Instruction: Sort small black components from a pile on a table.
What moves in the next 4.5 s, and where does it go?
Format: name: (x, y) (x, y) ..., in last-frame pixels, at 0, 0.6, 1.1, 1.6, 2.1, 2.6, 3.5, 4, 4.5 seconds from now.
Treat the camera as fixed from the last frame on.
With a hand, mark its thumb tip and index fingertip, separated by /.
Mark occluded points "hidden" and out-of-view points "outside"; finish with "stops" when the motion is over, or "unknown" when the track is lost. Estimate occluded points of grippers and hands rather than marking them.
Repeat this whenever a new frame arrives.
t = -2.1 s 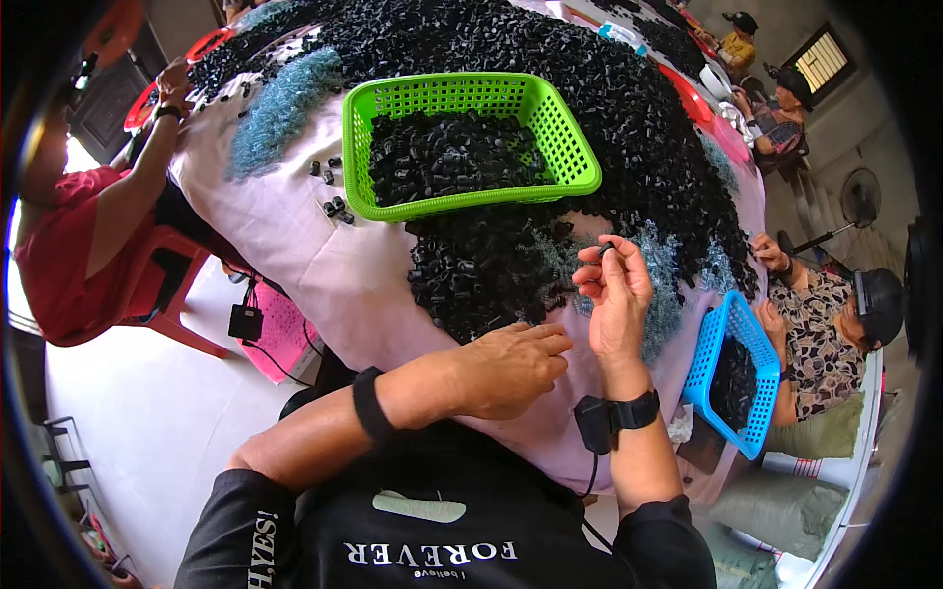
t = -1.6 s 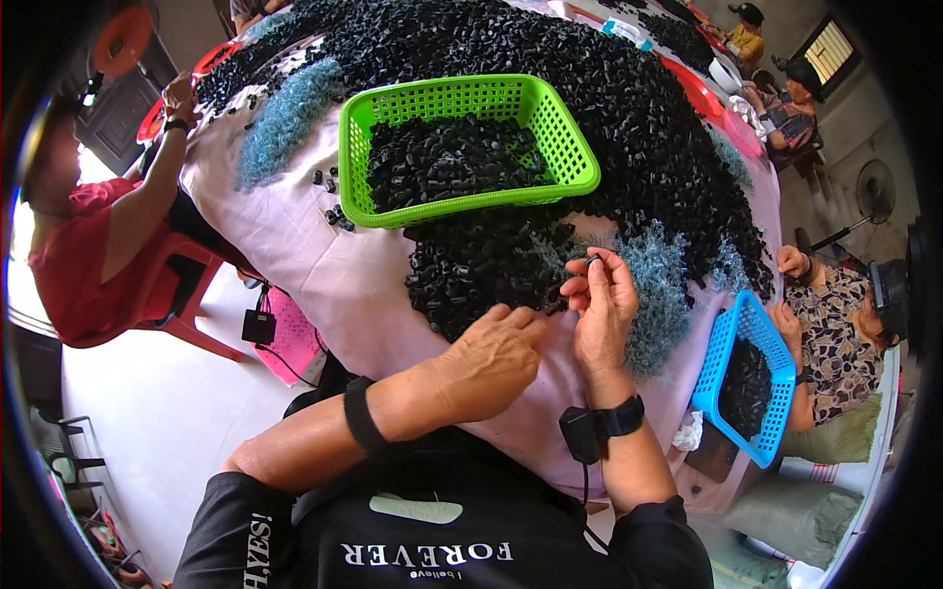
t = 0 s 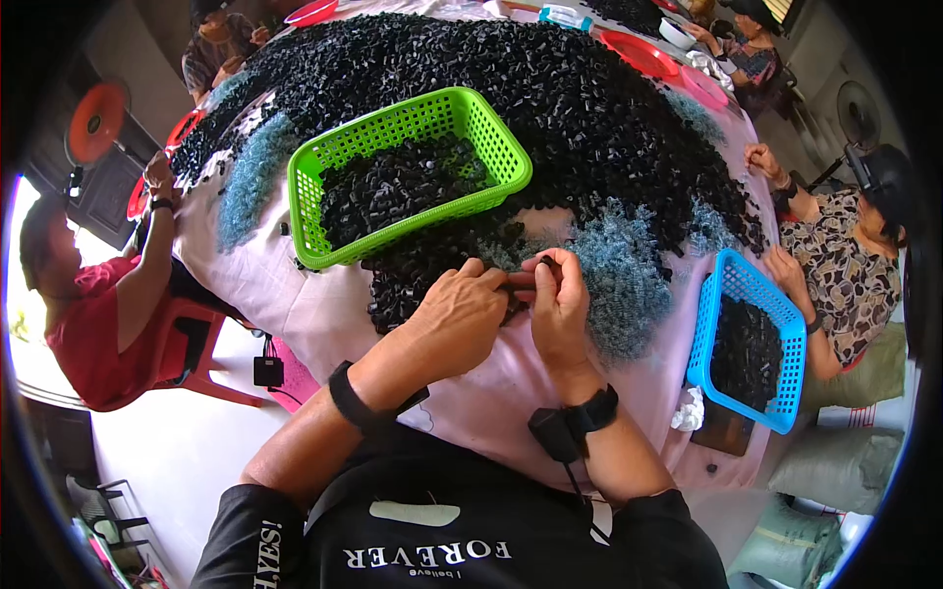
small black plastic component: (547, 264) (540, 261) (532, 264) (537, 253) (536, 251) (526, 264) (519, 268) (537, 260) (547, 259)
left hand: (490, 321)/(490, 315) (467, 286)/(478, 256) (463, 289)/(476, 271) (493, 258)/(498, 254) (486, 257)/(479, 252) (468, 279)/(468, 271) (464, 262)/(463, 259) (515, 254)/(523, 249) (480, 263)/(476, 263)
right hand: (542, 264)/(535, 258) (534, 262)/(529, 254) (526, 266)/(521, 255) (536, 257)/(535, 246) (531, 257)/(530, 243) (522, 268)/(522, 257) (515, 272)/(517, 261) (532, 266)/(528, 257) (549, 257)/(537, 257)

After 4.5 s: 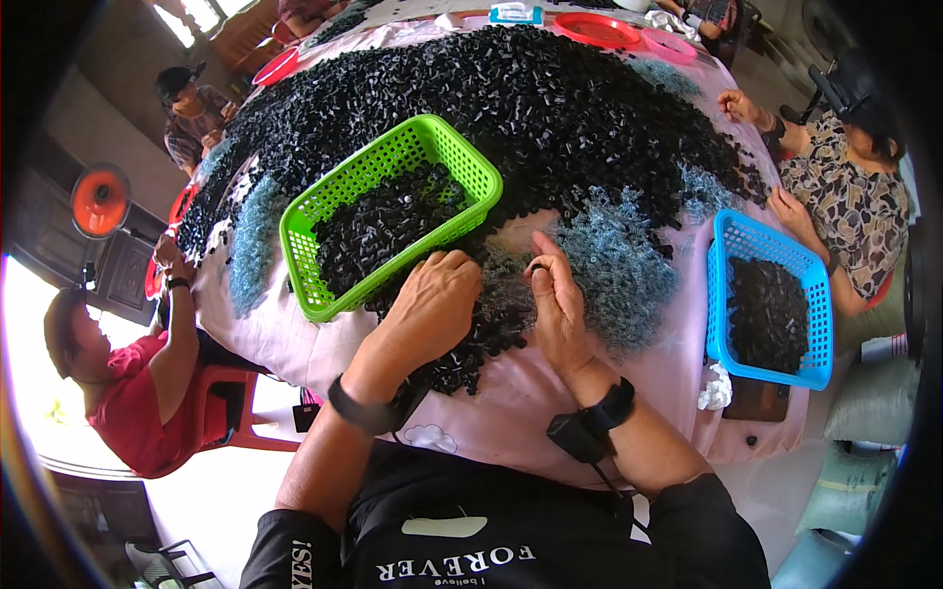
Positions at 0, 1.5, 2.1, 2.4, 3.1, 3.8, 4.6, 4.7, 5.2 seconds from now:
small black plastic component: (536, 269) (508, 293) (524, 277) (527, 272) (540, 267) (527, 268) (543, 264) (544, 266) (519, 276)
left hand: (472, 288)/(469, 289) (452, 309)/(455, 304) (476, 329)/(475, 321) (514, 379)/(516, 371) (494, 368)/(495, 362) (472, 333)/(471, 331) (503, 361)/(506, 357) (504, 365)/(505, 358) (455, 316)/(454, 314)
right hand: (537, 268)/(528, 269) (509, 287)/(491, 289) (526, 273)/(510, 280) (536, 267)/(515, 279) (549, 260)/(527, 271) (536, 262)/(512, 275) (554, 260)/(527, 266) (557, 261)/(528, 271) (514, 281)/(504, 273)

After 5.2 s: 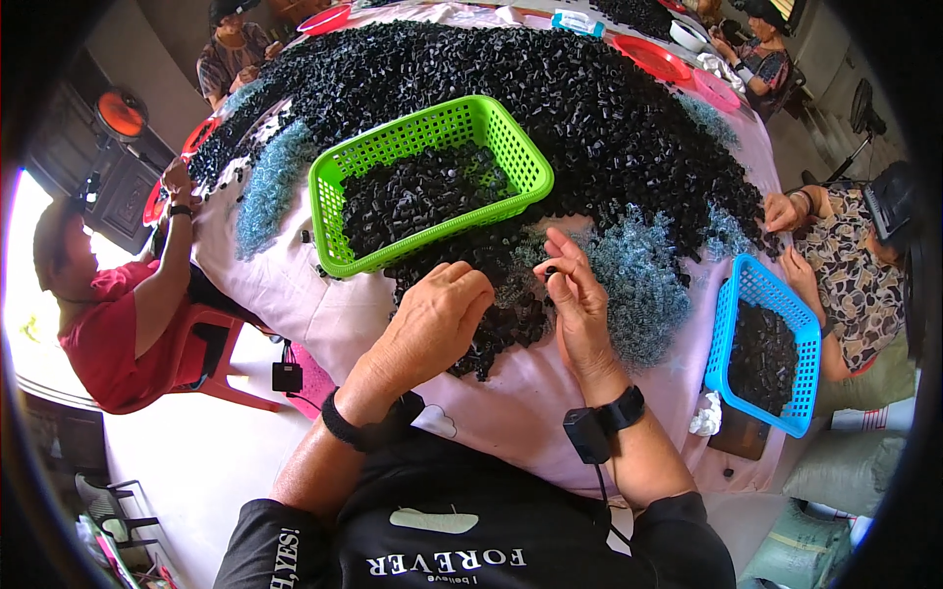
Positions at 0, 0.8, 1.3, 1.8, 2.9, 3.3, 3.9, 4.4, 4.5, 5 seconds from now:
small black plastic component: (553, 272) (535, 287) (543, 281) (567, 274) (548, 282) (558, 275) (556, 276) (527, 290) stops
left hand: (484, 298)/(482, 297) (487, 279)/(497, 280) (469, 271)/(476, 277) (492, 272)/(493, 274) (511, 261)/(512, 268) (503, 260)/(506, 264) (501, 282)/(504, 284) (516, 274)/(521, 268) (519, 277)/(522, 271) (515, 282)/(524, 271)
right hand: (548, 277)/(538, 267) (530, 291)/(524, 286) (544, 282)/(534, 279) (566, 270)/(548, 270) (555, 283)/(535, 286) (560, 275)/(543, 268) (553, 283)/(552, 265) (521, 302)/(520, 290) stops

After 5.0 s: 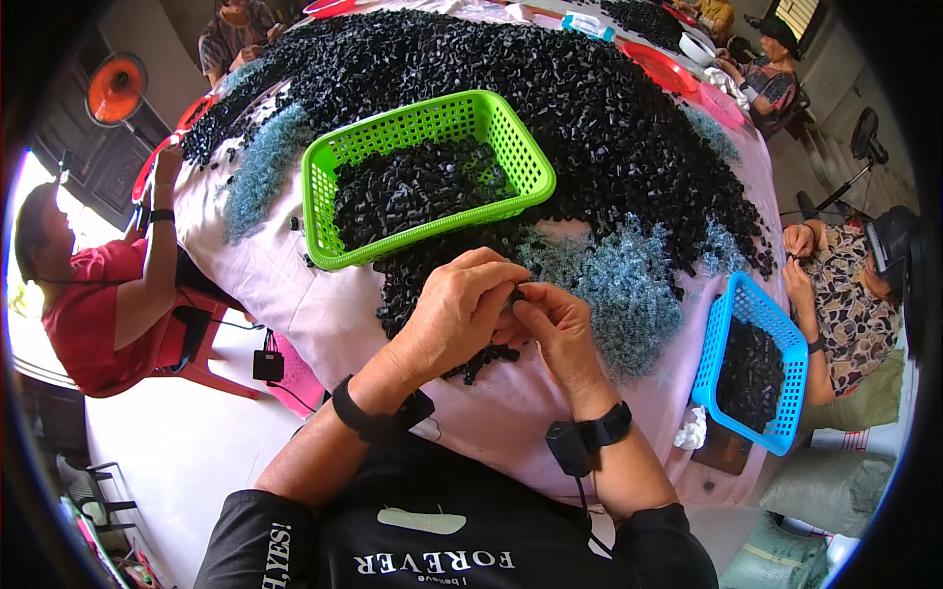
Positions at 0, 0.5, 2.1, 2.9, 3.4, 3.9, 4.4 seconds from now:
small black plastic component: (517, 294) hidden (525, 292) (574, 269) (586, 264) (587, 262) (597, 267)
left hand: (509, 284)/(520, 273) (511, 285)/(520, 275) (520, 310)/(534, 269) (509, 319)/(514, 309) (483, 288)/(488, 286) (511, 299)/(514, 295) (496, 281)/(510, 273)
right hand: (517, 301)/(506, 294) (512, 303)/(500, 296) (531, 288)/(513, 295) (573, 272)/(563, 260) (587, 265)/(576, 256) (589, 266)/(576, 257) (603, 268)/(584, 260)

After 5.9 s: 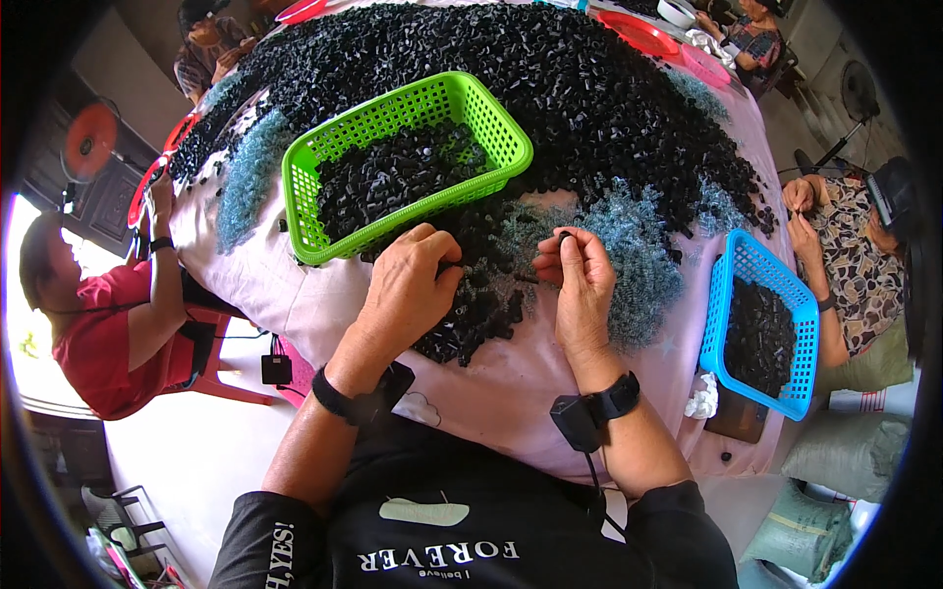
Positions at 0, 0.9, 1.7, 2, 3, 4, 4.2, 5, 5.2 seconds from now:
small black plastic component: (566, 237) (571, 240) (574, 236) (573, 238) (566, 233) (507, 261) (506, 261) (529, 253) (534, 251)
left hand: (455, 268)/(454, 255) (506, 311)/(512, 298) (526, 309)/(522, 297) (526, 306)/(523, 296) (518, 319)/(525, 310) (500, 247)/(510, 236) (501, 246)/(511, 239) (509, 248)/(519, 232) (513, 259)/(529, 238)
right hand: (567, 237)/(553, 233) (573, 238)/(558, 233) (579, 235)/(564, 231) (577, 236)/(562, 230) (567, 237)/(557, 226) (509, 265)/(500, 259) (509, 266)/(498, 259) (513, 261)/(500, 256) (520, 257)/(507, 255)

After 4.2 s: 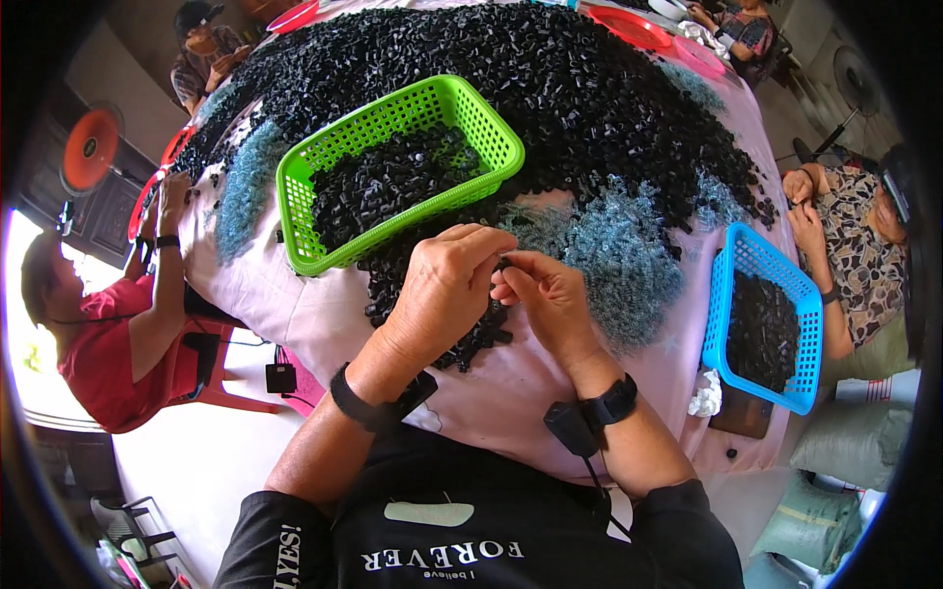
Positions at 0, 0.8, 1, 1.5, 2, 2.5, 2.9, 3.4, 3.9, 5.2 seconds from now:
small black plastic component: (502, 264) (526, 255) (531, 253) (544, 248) (532, 256) (530, 257) (509, 271) (506, 271) (509, 267) (513, 260)
left hand: (495, 250)/(506, 241) (504, 251)/(513, 234) (508, 262)/(524, 240) (435, 247)/(439, 233) (480, 271)/(497, 255) (493, 273)/(492, 255) (440, 268)/(444, 246) (431, 280)/(434, 270) (440, 289)/(442, 273) (440, 273)/(447, 254)
right hand: (505, 269)/(495, 262) (509, 264)/(496, 259) (516, 259)/(503, 257) (538, 246)/(533, 252) (526, 254)/(521, 257) (530, 255)/(519, 253) (506, 268)/(494, 275) (504, 269)/(492, 274) (505, 267)/(496, 269) (509, 267)/(505, 254)

